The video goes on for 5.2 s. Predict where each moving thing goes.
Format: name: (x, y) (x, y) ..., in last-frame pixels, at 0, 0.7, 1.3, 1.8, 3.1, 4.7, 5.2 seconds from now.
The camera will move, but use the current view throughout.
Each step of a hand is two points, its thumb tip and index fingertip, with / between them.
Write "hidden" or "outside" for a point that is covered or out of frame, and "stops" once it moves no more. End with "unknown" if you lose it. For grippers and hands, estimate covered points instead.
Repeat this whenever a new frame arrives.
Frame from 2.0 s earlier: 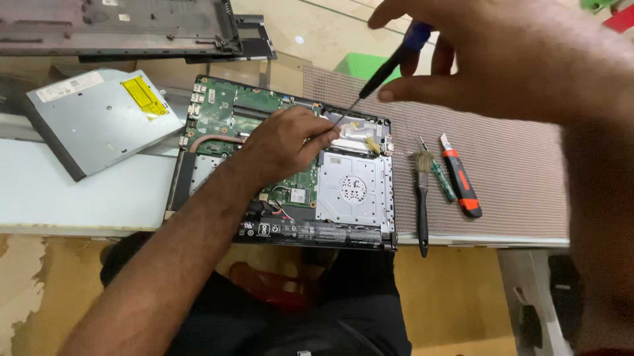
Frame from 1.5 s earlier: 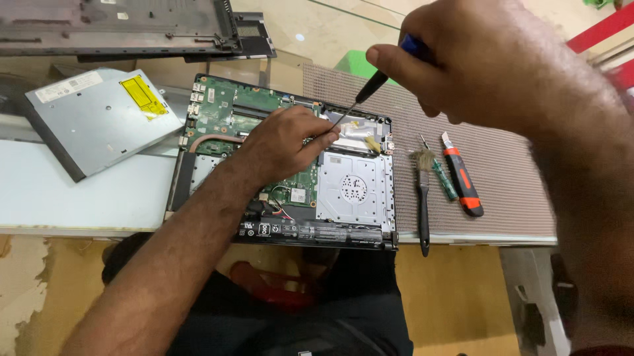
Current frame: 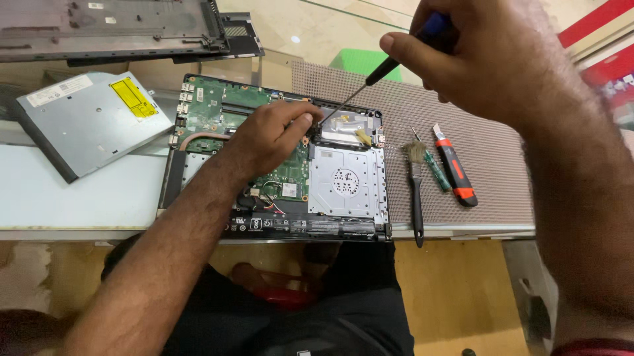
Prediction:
black screwdriver with blue cap: (376, 75) (365, 81) (359, 90) (370, 97) (386, 77) (431, 204) (429, 202)
left hand: (308, 119)/(323, 117) (315, 130)/(319, 129) (326, 132)/(326, 128) (328, 133)/(326, 136) (298, 98)/(308, 97) (300, 220)/(298, 203) unknown
right hand: (386, 40)/(423, 57) (370, 51)/(406, 64) (374, 55)/(417, 87) (386, 54)/(421, 83) (410, 50)/(430, 57) (498, 202)/(474, 201) (481, 196)/(453, 200)

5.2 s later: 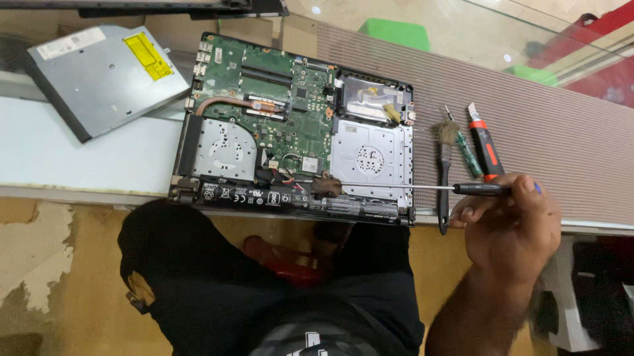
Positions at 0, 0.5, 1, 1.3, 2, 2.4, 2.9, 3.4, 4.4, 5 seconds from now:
black screwdriver with blue cap: (460, 189) (460, 194) (452, 196) (448, 201) (433, 203) (433, 205) (441, 209) (438, 213) (445, 200) (474, 137)
right hand: (521, 185)/(488, 188) (516, 185)/(485, 204) (515, 187)/(484, 190) (506, 192)/(478, 193) (496, 199)/(469, 198) (491, 198)/(465, 198) (505, 201)/(473, 208) (505, 204)/(471, 210) (514, 201)/(481, 194) (563, 123)/(541, 132)

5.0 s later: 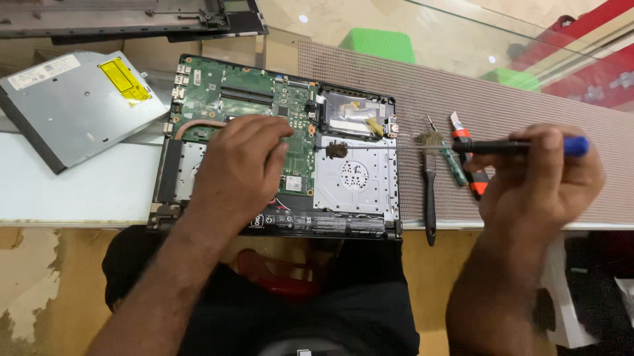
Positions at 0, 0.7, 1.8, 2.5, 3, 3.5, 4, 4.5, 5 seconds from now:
black screwdriver with blue cap: (462, 147) (422, 97) (365, 58) (362, 60) (375, 60) (364, 46) (380, 35) (375, 43) (378, 42)
left hand: (283, 148)/(292, 130) (292, 154)/(306, 128) (342, 109)/(340, 94) (337, 108)/(336, 105) (340, 111)/(332, 111) (336, 110)/(336, 104) (335, 104)/(339, 95) (337, 107)/(341, 105) (337, 107)/(342, 103)
right hand: (548, 133)/(527, 142) (482, 57)/(466, 81) (351, 18)/outside (354, 23)/outside (337, 59)/(368, 40) (331, 60)/(362, 30) (355, 41)/(373, 6) (352, 50)/(367, 19) (352, 52)/(370, 19)

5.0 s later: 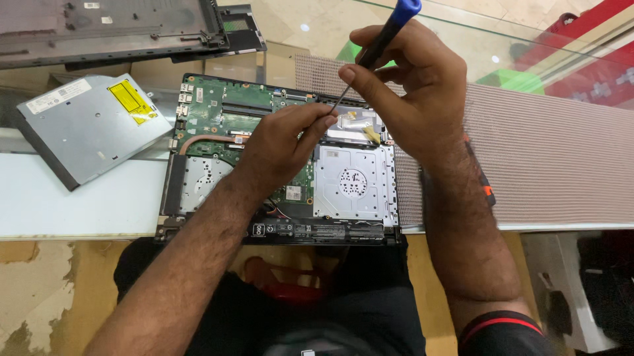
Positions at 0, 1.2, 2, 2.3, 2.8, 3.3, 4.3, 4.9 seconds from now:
black screwdriver with blue cap: (366, 61) (473, 227) (466, 228) (463, 235) (477, 253) (476, 264) (445, 302) (413, 303)
left hand: (331, 121)/(337, 116) (306, 263)/(303, 233) (311, 275)/(311, 260) (314, 281)/(311, 270) (323, 297)/(318, 286) (319, 304)/(317, 297) (301, 304)/(294, 298) (289, 331)/(287, 320)
right hand: (342, 70)/(356, 40) (509, 227)/(520, 204) (493, 226)/(499, 204) (492, 235)/(500, 212) (511, 258)/(516, 234) (507, 265)/(514, 244) (465, 320)/(480, 290) (424, 304)/(417, 296)

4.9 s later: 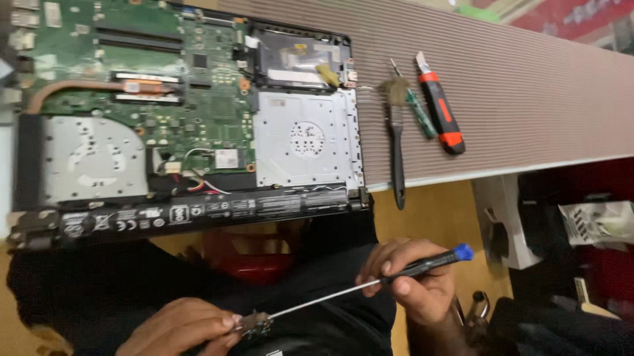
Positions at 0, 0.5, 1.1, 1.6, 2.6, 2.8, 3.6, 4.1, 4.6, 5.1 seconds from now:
black screwdriver with blue cap: (382, 281) (382, 270) (370, 264) (355, 258) (359, 212) (372, 184) (372, 170) (379, 179) (380, 177) (385, 147)
left hand: (240, 324)/(235, 315) (238, 329)/(237, 311) (236, 329)/(233, 311) (234, 309)/(226, 305) (172, 321)/(155, 276) (37, 321)/outside outside outside outside outside
right hand: (396, 282)/(387, 272) (392, 272)/(382, 264) (381, 265)/(369, 258) (370, 259)/(358, 250) (384, 208)/(362, 205) (398, 180)/(375, 179) (394, 164)/(374, 166) (407, 177)/(382, 173) (402, 175)/(381, 172) (409, 147)/(391, 145)

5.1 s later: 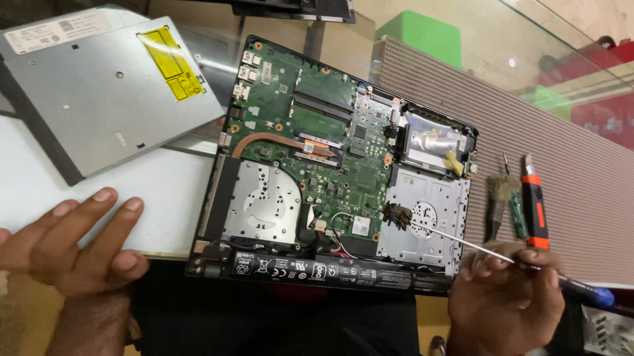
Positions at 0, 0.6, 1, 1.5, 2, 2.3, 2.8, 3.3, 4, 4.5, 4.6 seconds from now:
black screwdriver with blue cap: (517, 263) (506, 263) (509, 266) (513, 264) (513, 264) (512, 264) (513, 266) (536, 259) (530, 253) stops
left hand: (126, 262)/(136, 206) (143, 271)/(138, 245) (119, 230)/(121, 195) (293, 229)/(310, 217) (324, 227)/(326, 213) (320, 224)/(326, 211) (299, 229)/(327, 213) (298, 221)/(322, 213) (310, 232)/(326, 212) (304, 230)/(322, 210) (305, 237)/(329, 214)
right hand: (547, 274)/(525, 264) (542, 272)/(513, 262) (549, 277)/(519, 265) (553, 271)/(522, 261) (554, 272)/(521, 261) (553, 271)/(522, 262) (559, 272)/(524, 264) (590, 258)/(549, 250) (582, 252)/(547, 245) (587, 253)/(553, 246) (587, 254)/(550, 246)

